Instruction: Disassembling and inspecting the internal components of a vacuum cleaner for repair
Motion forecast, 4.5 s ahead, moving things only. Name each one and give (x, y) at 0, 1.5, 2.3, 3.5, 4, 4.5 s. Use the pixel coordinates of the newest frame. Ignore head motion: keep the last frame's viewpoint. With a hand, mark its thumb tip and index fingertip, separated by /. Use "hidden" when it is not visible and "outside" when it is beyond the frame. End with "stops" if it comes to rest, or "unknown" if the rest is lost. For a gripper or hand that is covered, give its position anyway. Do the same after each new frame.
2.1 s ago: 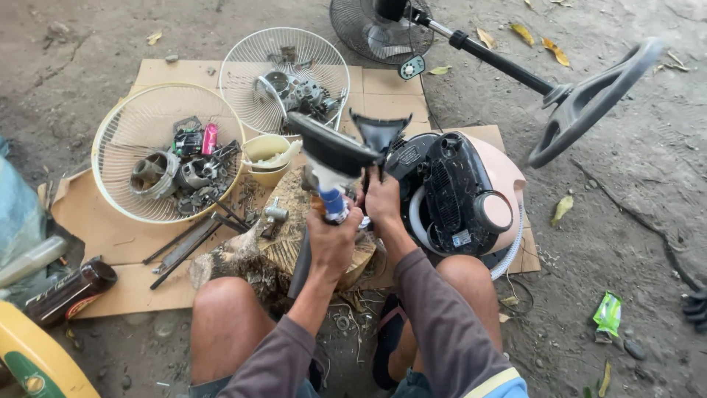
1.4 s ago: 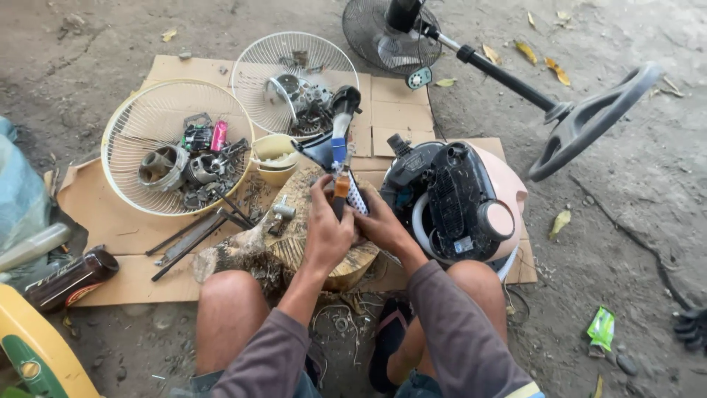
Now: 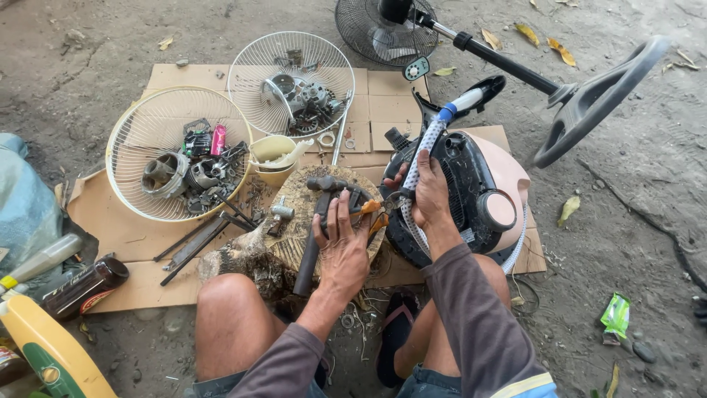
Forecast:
orange-handled pliers: (373, 210) (378, 227) (383, 228) (346, 219) (312, 190) (342, 219)
black and white nozzle head with braided hose: (468, 99) (474, 102) (465, 97) (407, 96) (330, 139) (366, 182)
black plastic handle shell: (425, 127) (434, 127) (431, 125) (424, 128) (362, 155) (408, 170)
left hand: (353, 243)/(370, 208) (373, 270)/(373, 240) (384, 271)/(387, 237) (347, 252)/(345, 229) (352, 208)/(330, 192) (373, 243)/(357, 217)
right hand: (428, 148)/(418, 157) (433, 151)/(412, 150) (421, 154)/(407, 150) (390, 170)/(389, 173) (350, 196)/(345, 199) (394, 183)/(390, 191)

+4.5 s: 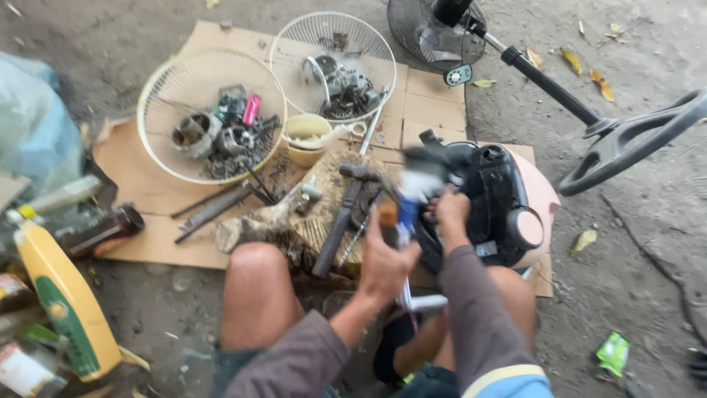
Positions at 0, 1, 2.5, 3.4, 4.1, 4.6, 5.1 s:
orange-handled pliers: (388, 213) (370, 198) (367, 184) (340, 175) (384, 191) (403, 219) (400, 221)
black and white nozzle head with braided hose: (419, 180) (390, 164) (425, 169) (388, 178) (422, 161) stops
black plastic handle shell: (442, 177) (378, 120) stops
left hand: (417, 241)/(402, 213) (401, 212)/(379, 202) (381, 198)/(377, 189) (377, 187)/(355, 178) (387, 217)/(382, 203) (385, 251)/(403, 246) (382, 253)/(401, 250)
right hand: (429, 188)/(423, 195) (420, 153)/(409, 162) (424, 188)/(406, 188) (395, 213)/(386, 214) (448, 179)/(424, 198) (441, 183)/(419, 189) (440, 186)/(422, 192)

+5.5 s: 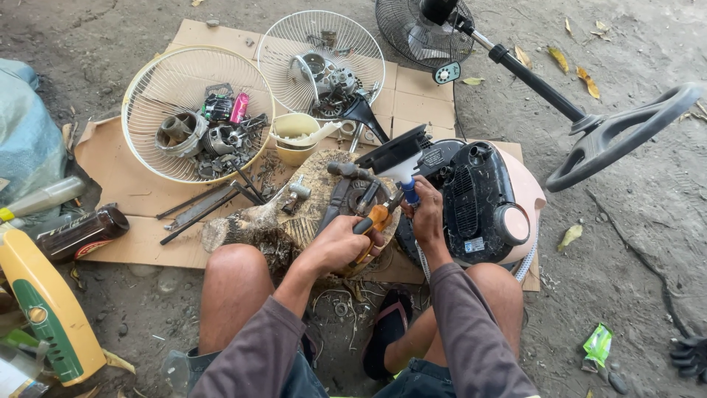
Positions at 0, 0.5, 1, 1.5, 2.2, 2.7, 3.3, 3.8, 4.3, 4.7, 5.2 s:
orange-handled pliers: (378, 218) (374, 220) (377, 222) (376, 218) (374, 222) (373, 227) (372, 228) (371, 227) (354, 226) (349, 204) (358, 205)
black and white nozzle head with braided hose: (399, 164) (396, 167) (393, 168) (385, 168) (383, 171) (375, 179) (374, 185) (376, 182) (348, 207) (408, 163) (413, 167)
left hand: (360, 248)/(379, 244) (360, 249)/(377, 243) (385, 232)/(385, 238) (382, 235)/(375, 238) (382, 236)/(379, 238) (379, 244)/(370, 241) (373, 247)/(367, 244) (364, 244)/(363, 238) (348, 230)/(346, 223) (359, 223)/(350, 214) (372, 218)/(366, 206)
right hand: (420, 183)/(403, 188) (416, 185)/(400, 190) (413, 183)/(395, 194) (409, 181)/(397, 206) (406, 184)/(394, 200) (399, 190)/(402, 209) (394, 193)/(400, 211) (399, 191)/(397, 210) (391, 192)/(389, 222) (423, 185)/(400, 195) (405, 200)/(406, 190)

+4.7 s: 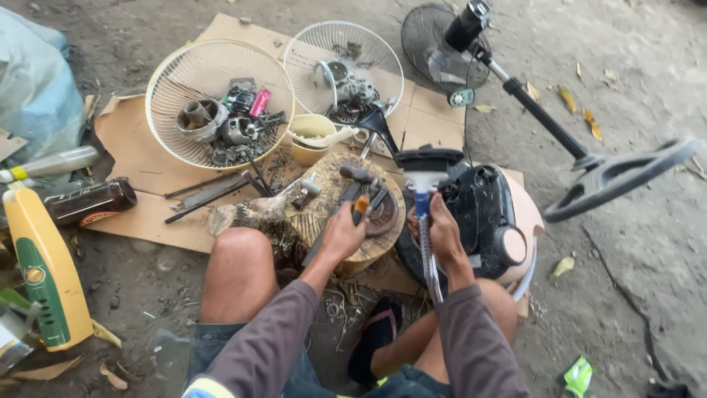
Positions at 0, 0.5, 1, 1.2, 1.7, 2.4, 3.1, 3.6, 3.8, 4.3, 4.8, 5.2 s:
orange-handled pliers: (361, 206) (375, 205) (376, 191) (381, 196) (378, 183) (365, 207) (389, 217) stops
black and white nozzle head with braided hose: (425, 171) (429, 176) (390, 217) (395, 222) (389, 207) (432, 197) (429, 196) (405, 224) (408, 211) (412, 222) (440, 224) (454, 225)
left hand: (369, 225)/(360, 216) (385, 220)/(380, 208) (403, 217)/(390, 189) (400, 216)/(392, 197) (385, 196)/(368, 186) (368, 223)/(360, 206) (398, 208)/(396, 191) (432, 225)/(419, 214) (426, 208)/(415, 197) (426, 239)/(423, 207) (466, 243)/(449, 218) (452, 214)/(464, 203)
right hand: (437, 194)/(413, 201) (419, 206)/(421, 198) (379, 254)/(386, 257) (373, 250)/(390, 262) (381, 234)/(394, 235) (414, 211)/(423, 236) (415, 210)/(424, 234) (394, 241)/(409, 257) (399, 216)/(399, 237) (392, 219)/(402, 223) (449, 187)/(452, 211) (497, 198)/(467, 198)

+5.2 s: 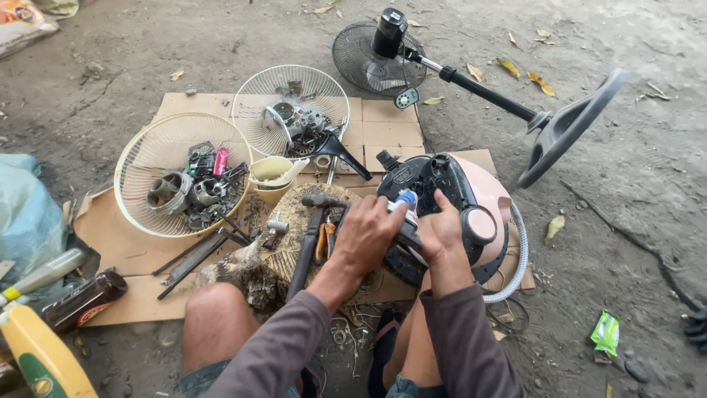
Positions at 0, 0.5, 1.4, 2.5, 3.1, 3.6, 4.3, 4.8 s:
black and white nozzle head with braided hose: (404, 223) (409, 239) (387, 255) (392, 255) (386, 244) (383, 245) (397, 244) (382, 253)
left hand: (395, 215)/(402, 201) (395, 228)/(397, 202) (377, 257)/(379, 228) (403, 268)/(394, 240) (411, 253)/(406, 246) (404, 254)/(401, 249) (411, 261)/(397, 229) (386, 241)/(394, 251)
right hand: (438, 186)/(413, 194) (429, 161)/(423, 182) (401, 178)/(409, 200) (431, 178)/(421, 200) (414, 176)/(424, 198) (416, 172)/(425, 193) (421, 170)/(431, 192) (424, 174)/(421, 195)

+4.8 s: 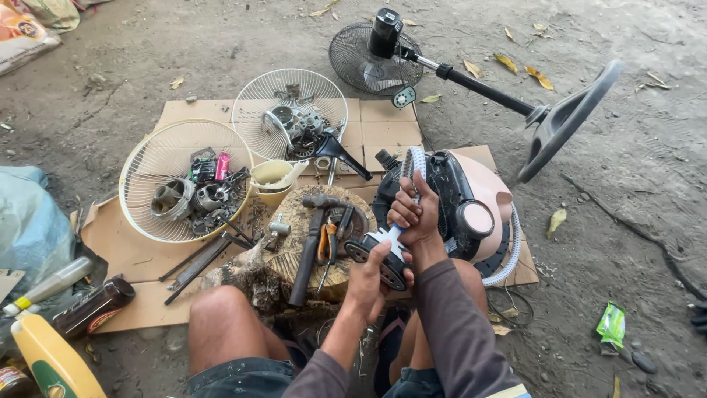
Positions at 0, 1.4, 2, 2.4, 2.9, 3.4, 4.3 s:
black and white nozzle head with braided hose: (381, 251) (387, 245) (392, 251) (386, 247) (395, 232) (397, 236) (398, 237)
left hand: (385, 238)/(393, 249) (391, 275)/(381, 230) (394, 264)/(387, 239) (387, 250)/(382, 247) (382, 263)/(398, 220) (394, 250)/(399, 219) (385, 263)/(400, 224)
right hand: (422, 172)/(419, 193) (426, 174)/(421, 188) (424, 171)/(423, 186) (427, 173)/(426, 186) (443, 170)/(439, 181) stops

